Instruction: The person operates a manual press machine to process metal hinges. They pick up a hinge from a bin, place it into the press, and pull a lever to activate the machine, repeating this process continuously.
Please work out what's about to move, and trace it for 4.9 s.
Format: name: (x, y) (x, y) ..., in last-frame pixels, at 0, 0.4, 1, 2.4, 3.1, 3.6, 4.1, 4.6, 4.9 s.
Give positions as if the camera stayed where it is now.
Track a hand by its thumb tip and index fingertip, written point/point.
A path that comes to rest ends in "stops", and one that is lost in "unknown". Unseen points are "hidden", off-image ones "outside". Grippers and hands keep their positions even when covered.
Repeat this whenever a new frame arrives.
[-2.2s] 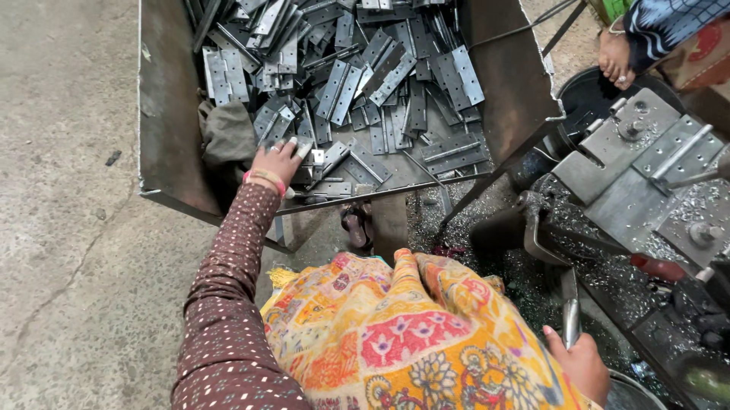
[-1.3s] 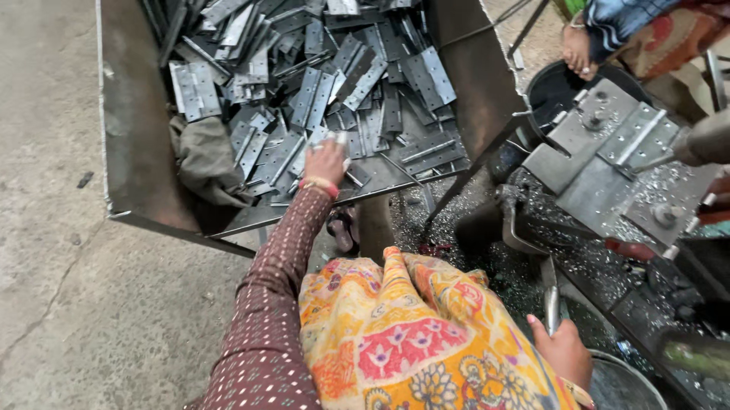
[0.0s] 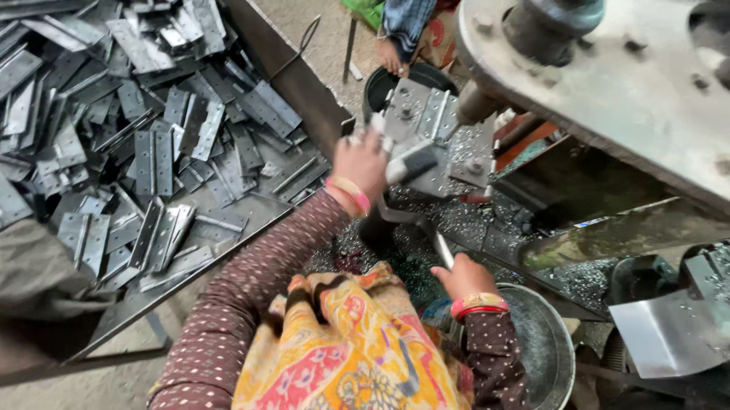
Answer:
metal press lever: (436, 239) (432, 240) (428, 234) (420, 247) (424, 242) (445, 246) (433, 232) (428, 240) (423, 245)
steel hinge: (411, 162) (428, 165) (424, 150) (437, 126) (439, 111) (436, 189) (423, 138) (436, 148) (427, 107)
left hand: (393, 164)/(385, 141) (414, 197)/(414, 179) (413, 185)/(408, 175) (425, 161)/(420, 160) (424, 144)/(420, 142) (419, 202)/(424, 187) (425, 164)/(405, 144) (426, 177)/(424, 160) (419, 166)/(411, 159)
right hand: (434, 271)/(457, 272) (431, 268)/(453, 270) (426, 269)/(445, 271) (420, 278)/(438, 285) (424, 272)/(442, 278) (454, 240)/(479, 236) (451, 242)/(473, 238) (421, 271)/(446, 263) (420, 274)/(440, 271)

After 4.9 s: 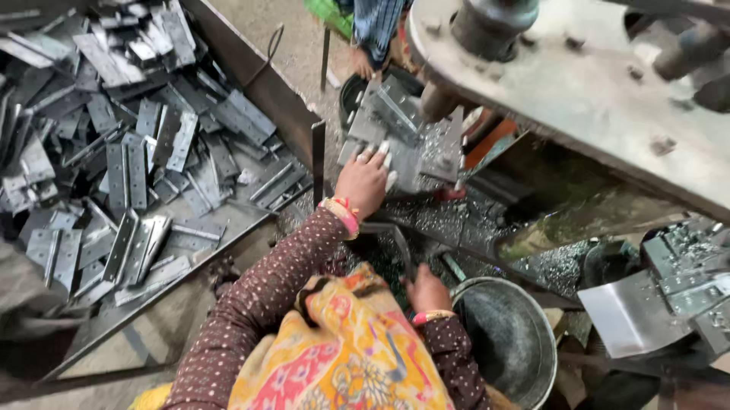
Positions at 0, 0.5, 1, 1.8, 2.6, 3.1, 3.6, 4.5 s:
metal press lever: (403, 247) (407, 240) (412, 244) (425, 245) (424, 247) (427, 246) (428, 247) (420, 249)
steel hinge: (394, 114) (401, 116) (407, 118) (405, 130) (369, 165) (379, 167) (410, 185) (409, 181)
left hand: (390, 170)/(383, 165) (385, 94)/(398, 79) (381, 94)/(399, 79) (381, 100)/(397, 90) (347, 166)/(348, 144) (375, 185)/(353, 167) (403, 217)/(391, 205) (395, 213)/(392, 199)
right hand: (402, 276)/(420, 272) (411, 277)/(432, 268) (412, 280)/(435, 271) (426, 275)/(448, 267) (430, 270)/(451, 269) (428, 263)/(452, 267) (426, 264)/(450, 267) (421, 270)/(444, 270)

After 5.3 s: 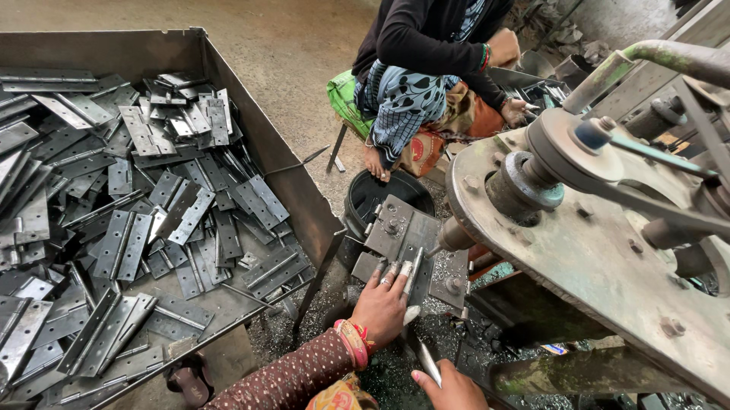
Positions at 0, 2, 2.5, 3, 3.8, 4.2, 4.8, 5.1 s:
left hand: (401, 307)/(398, 292) (370, 364)/(370, 325) unknown
right hand: (416, 371)/(439, 375) (386, 323)/(401, 323) (372, 315)/(386, 315) (383, 324)/(395, 322) (439, 369)/(451, 360) (428, 370)/(445, 363) (446, 361)/(452, 360) (450, 359)/(453, 362)

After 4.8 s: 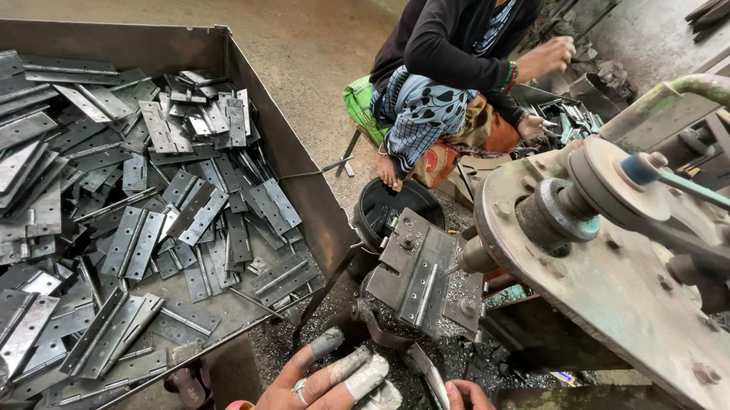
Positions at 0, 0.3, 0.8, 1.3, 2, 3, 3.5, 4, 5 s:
metal press lever: (421, 361) (421, 361) (426, 361) (425, 361) (420, 356) (401, 371) (403, 366) (411, 364) (406, 369)
steel hinge: (424, 294) (424, 294) (424, 294) (426, 282) (428, 272) (435, 250) (431, 253) (429, 235) (427, 243)
left hand: (351, 396)/(376, 371) (356, 402)/(382, 383) (385, 407)/(396, 360) (425, 319)/(411, 301) (414, 298)/(410, 291) (419, 286)/(415, 279) (418, 291)/(410, 286) (422, 270)/(418, 259) (413, 276)/(406, 272)
right hand: (450, 384)/(455, 382) (454, 382)/(457, 385) (439, 392)/(454, 387) (420, 389)/(445, 386) (416, 389)/(443, 391) (396, 408)/(415, 409) (395, 406)/(415, 407) (407, 401)/(426, 396) (401, 401)/(419, 406)

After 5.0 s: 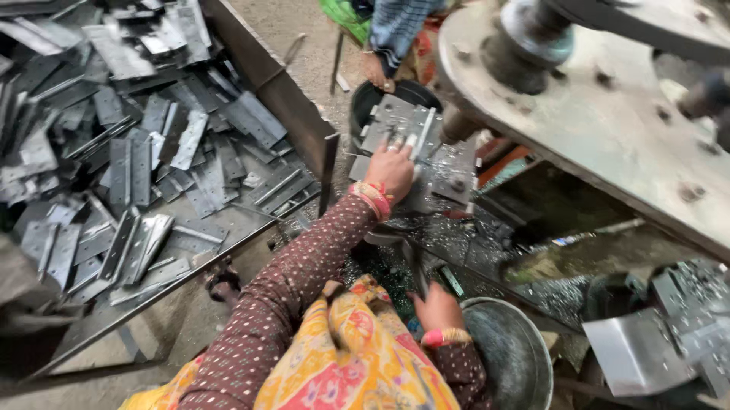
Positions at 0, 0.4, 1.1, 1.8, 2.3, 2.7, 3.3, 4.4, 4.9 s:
metal press lever: (415, 264) (435, 247) (423, 256) (427, 258) (412, 264) (426, 258) (420, 261) (425, 261) (432, 263)
steel hinge: (423, 133) (433, 122) (433, 122) (433, 122) (433, 122) hidden hidden hidden hidden
steel hinge: (125, 246) (125, 246) (266, 161) (430, 188) (417, 153) (421, 153) (429, 164) (440, 139) (436, 139)
left hand: (413, 172)/(406, 170) (338, 196)/(329, 176) (260, 166)/(255, 146) (423, 218)/(412, 203) (395, 184)/(395, 169) (395, 162)/(388, 156) (410, 195)/(407, 187) (426, 178)/(421, 176) (424, 174)/(419, 174)
right hand: (412, 291)/(430, 294) (433, 288)/(456, 290) (421, 289)/(444, 291) (424, 289)/(447, 288) (411, 293)/(429, 300) (422, 289)/(443, 291) (419, 290)/(437, 296) (418, 291)/(432, 291) (427, 293)/(447, 293)

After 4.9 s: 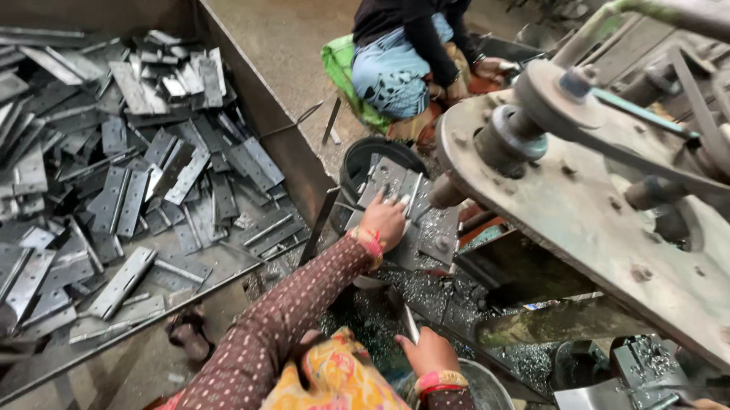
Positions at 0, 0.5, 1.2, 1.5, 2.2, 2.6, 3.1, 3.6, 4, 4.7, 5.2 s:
metal press lever: (404, 312) (403, 314) (400, 321) (394, 320) (390, 329) (403, 315) (412, 302) (401, 317) (388, 320) (412, 302) (421, 314)
steel hinge: (412, 196) (414, 193) (416, 193) (413, 190) (422, 191) (418, 189) (424, 174) (416, 194) (414, 191) (423, 188) (422, 269)
left hand: (400, 225)/(395, 225) (404, 219)/(398, 218) (401, 217)/(397, 215) (400, 214)/(397, 213) (404, 217)/(402, 213) (399, 217)/(397, 215) (403, 204)/(400, 201) (399, 220)/(396, 215) (394, 219)/(392, 216) (400, 222)/(396, 221) (400, 271)/(407, 260)
right hand: (398, 342)/(418, 344) (400, 347)/(420, 352) (393, 352)/(410, 358) (390, 351)/(407, 355) (378, 362)/(393, 361) (398, 349)/(419, 353) (406, 328)/(425, 330) (396, 345)/(415, 348) (386, 349)/(399, 358) (414, 323)/(427, 331) (441, 314)/(452, 316)

